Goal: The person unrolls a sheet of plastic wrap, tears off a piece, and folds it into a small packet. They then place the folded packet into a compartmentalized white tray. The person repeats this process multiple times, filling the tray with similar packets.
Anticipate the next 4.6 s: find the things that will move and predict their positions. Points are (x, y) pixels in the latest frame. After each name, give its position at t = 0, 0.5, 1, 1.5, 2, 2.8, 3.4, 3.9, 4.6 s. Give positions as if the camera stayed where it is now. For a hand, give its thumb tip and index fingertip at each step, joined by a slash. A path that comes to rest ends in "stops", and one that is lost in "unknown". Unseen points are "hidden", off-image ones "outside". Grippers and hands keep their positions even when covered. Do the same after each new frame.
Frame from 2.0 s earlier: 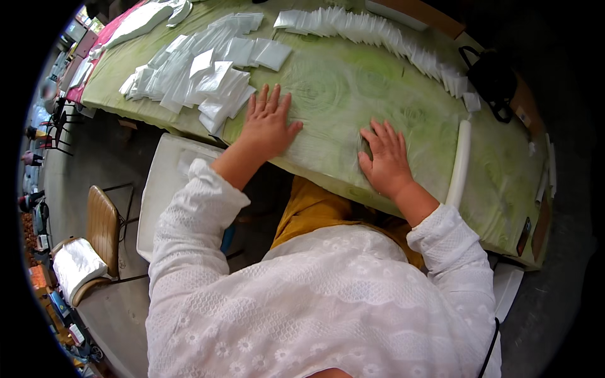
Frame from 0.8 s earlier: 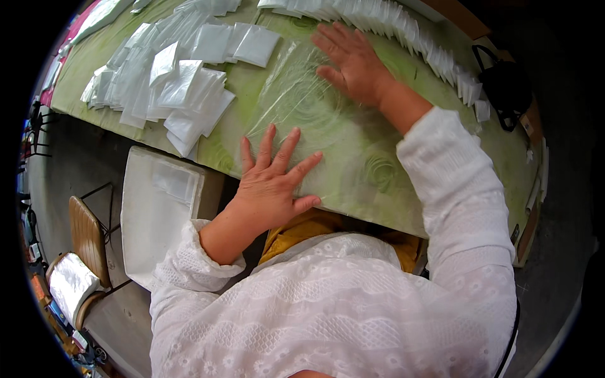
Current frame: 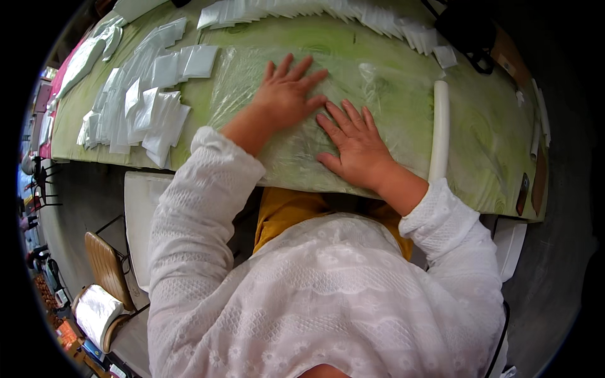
white plastic tube: (441, 137) (441, 137) (441, 137) (441, 137) (441, 137) (466, 172) (435, 158) (420, 158) (425, 161)
clear plastic sheet: (345, 128) (357, 122) (365, 124) (368, 125) (352, 136) (374, 124) (353, 114) (345, 116) (391, 138)
left hand: (320, 95)/(321, 64) (288, 88)/(284, 53) (270, 110)/(261, 81) (303, 104)/(297, 73) unknown
right hand: (321, 156)/(322, 115) (452, 119)/(462, 102) (466, 144)/(471, 145) (470, 98)/(474, 84) (475, 87)/(477, 82) (447, 215)/(468, 197) (419, 203)/(436, 181) (405, 210)/(420, 186) (465, 191)/(483, 182)

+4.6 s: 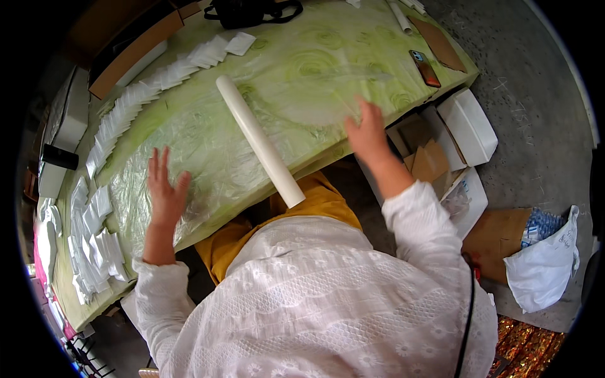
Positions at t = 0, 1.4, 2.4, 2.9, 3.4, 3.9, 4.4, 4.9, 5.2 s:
white plastic tube: (259, 140) (259, 140) (250, 139) (231, 154) (231, 156) (220, 165) (182, 187) (199, 178) (200, 175)
clear plastic sheet: (251, 142) (195, 170) (182, 179) (172, 186) (180, 182) (170, 189) (151, 201) (152, 206) (158, 194)
left hand: (185, 174)/(166, 149) (152, 177)/(133, 170) (254, 168)/(240, 150) (251, 163)/(246, 151) (248, 170)/(242, 152) (242, 182)/(232, 156) (205, 167)/(208, 152) (224, 179)/(222, 163) (232, 183)/(228, 163)
right hand: (346, 119)/(357, 97) (292, 173)/(286, 165) (280, 200)/(275, 190) (275, 148)/(270, 133) (218, 69)/(222, 59) (240, 205)/(224, 192) (214, 242)/(203, 242) (156, 234)/(140, 230) (160, 160)/(150, 156)

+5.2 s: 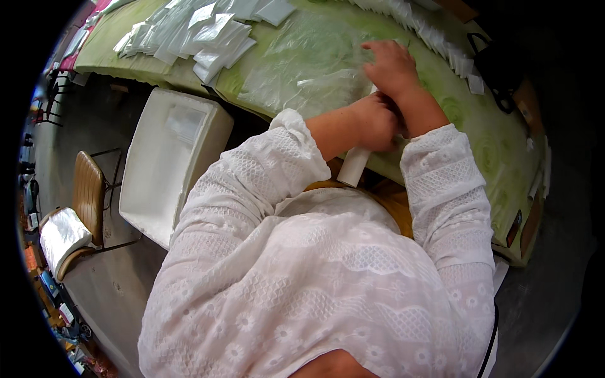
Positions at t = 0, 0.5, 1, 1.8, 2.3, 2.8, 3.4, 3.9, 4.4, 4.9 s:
white plastic tube: (375, 109) (334, 96) (284, 74) (356, 140) (375, 149) (354, 148) (347, 147) (352, 135) (357, 143) (361, 137)
clear plastic sheet: (317, 68) (301, 63) (286, 50) (353, 103) (370, 126) (350, 125) (342, 124) (349, 112) (350, 114) (354, 116)
left hand: (393, 145)/(405, 133) (327, 111)/(343, 102) (284, 89)/(290, 56) (357, 134)/(350, 104) (337, 156)/(334, 137) (372, 169)/(363, 159) (352, 198)/(350, 171) (333, 173)/(345, 176) (350, 87)/(343, 63) (352, 47)/(323, 19)
right hand: (370, 61)/(366, 48) (375, 154)/(375, 143) (374, 188)/(373, 185) (361, 195)/(356, 164) (367, 205)/(369, 173) (385, 180)/(371, 182) (361, 184)/(356, 190) (358, 186)/(342, 180) (378, 195)/(352, 207) (365, 198)/(356, 185)

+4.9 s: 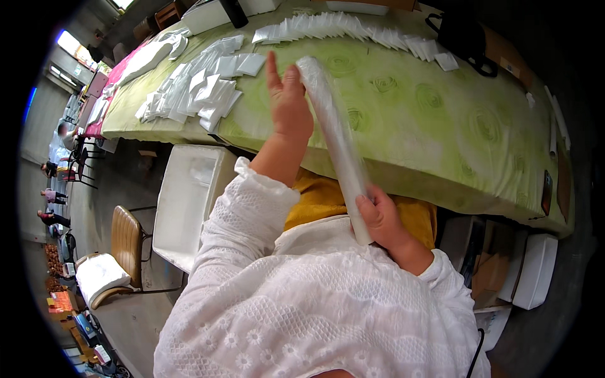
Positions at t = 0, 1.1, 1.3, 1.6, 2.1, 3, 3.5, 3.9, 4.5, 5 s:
white plastic tube: (340, 144) (350, 152) (357, 148) (347, 150) (354, 142) (358, 141) (355, 131) (368, 146) (428, 187) (439, 130)
clear plastic sheet: (337, 130) (344, 137) (352, 132) (341, 135) (347, 130) (353, 125) (350, 117) (336, 81) (354, 99) (349, 131)
left hand: (301, 71)/(279, 59) (323, 43)/(291, 45) (320, 70)/(292, 72) (300, 40)/(275, 40) (352, 108)/(354, 92) (360, 114)/(340, 83) (362, 115)/(329, 88) (346, 73)/(316, 56) (347, 85)/(353, 79) (350, 109)/(359, 103)
right hand: (358, 198)/(352, 191) (354, 199)/(361, 187) (358, 196)/(363, 184) (354, 202)/(360, 187) (369, 193)/(353, 193) (370, 195)/(357, 198) (364, 191)/(357, 182) (388, 221)/(378, 204) (438, 267)/(437, 244) (453, 207)/(459, 189)

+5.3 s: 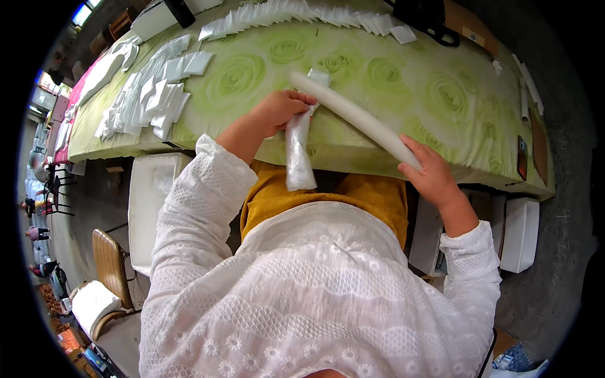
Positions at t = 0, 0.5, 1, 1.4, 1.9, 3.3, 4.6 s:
white plastic tube: (357, 116) (399, 80) (417, 75) stops
clear plastic sheet: (299, 130) (307, 155) (319, 139) (315, 140) (320, 144) (335, 149) (336, 114)
left hand: (308, 108)/(315, 104) (315, 138)/(321, 136) (328, 125)/(332, 123) (294, 200)/(297, 197) (319, 211)/(318, 206) (371, 109)/(359, 73) (336, 158)/(332, 113)
right hand: (404, 167)/(406, 137) (422, 127)/(427, 103) (338, 101)/(328, 84) (336, 101)/(326, 85) (335, 101)/(324, 86) (337, 196)/(331, 206) (337, 147)/(343, 129)

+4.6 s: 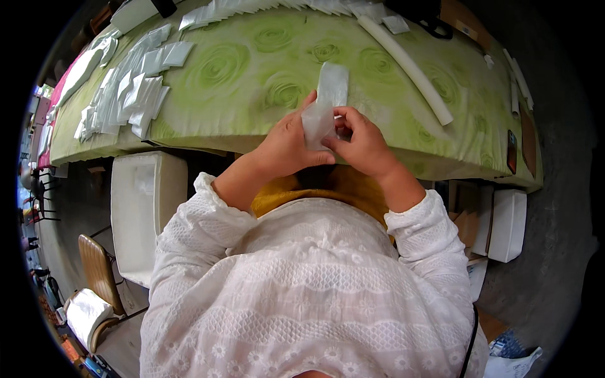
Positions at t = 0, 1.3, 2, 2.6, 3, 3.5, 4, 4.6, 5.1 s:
clear plastic sheet: (325, 106) (327, 96) (330, 125) (338, 105) (336, 101) (336, 105) (336, 104) (319, 168) (333, 179)
left hand: (326, 152)/(321, 104) (338, 145)/(337, 92) (314, 150)/(341, 120) (318, 117)/(317, 112) (320, 111)/(323, 93) (335, 127)/(343, 97) (333, 126)/(330, 90) (317, 152)/(321, 147) (318, 168)/(316, 160)
right hand: (327, 140)/(332, 121) (336, 117)/(342, 107) (349, 160)/(350, 147) (345, 121)/(350, 119) (345, 115)/(352, 116) (348, 113)/(349, 93) (347, 114)/(348, 92) (333, 167)/(341, 140) (341, 170)/(350, 150)

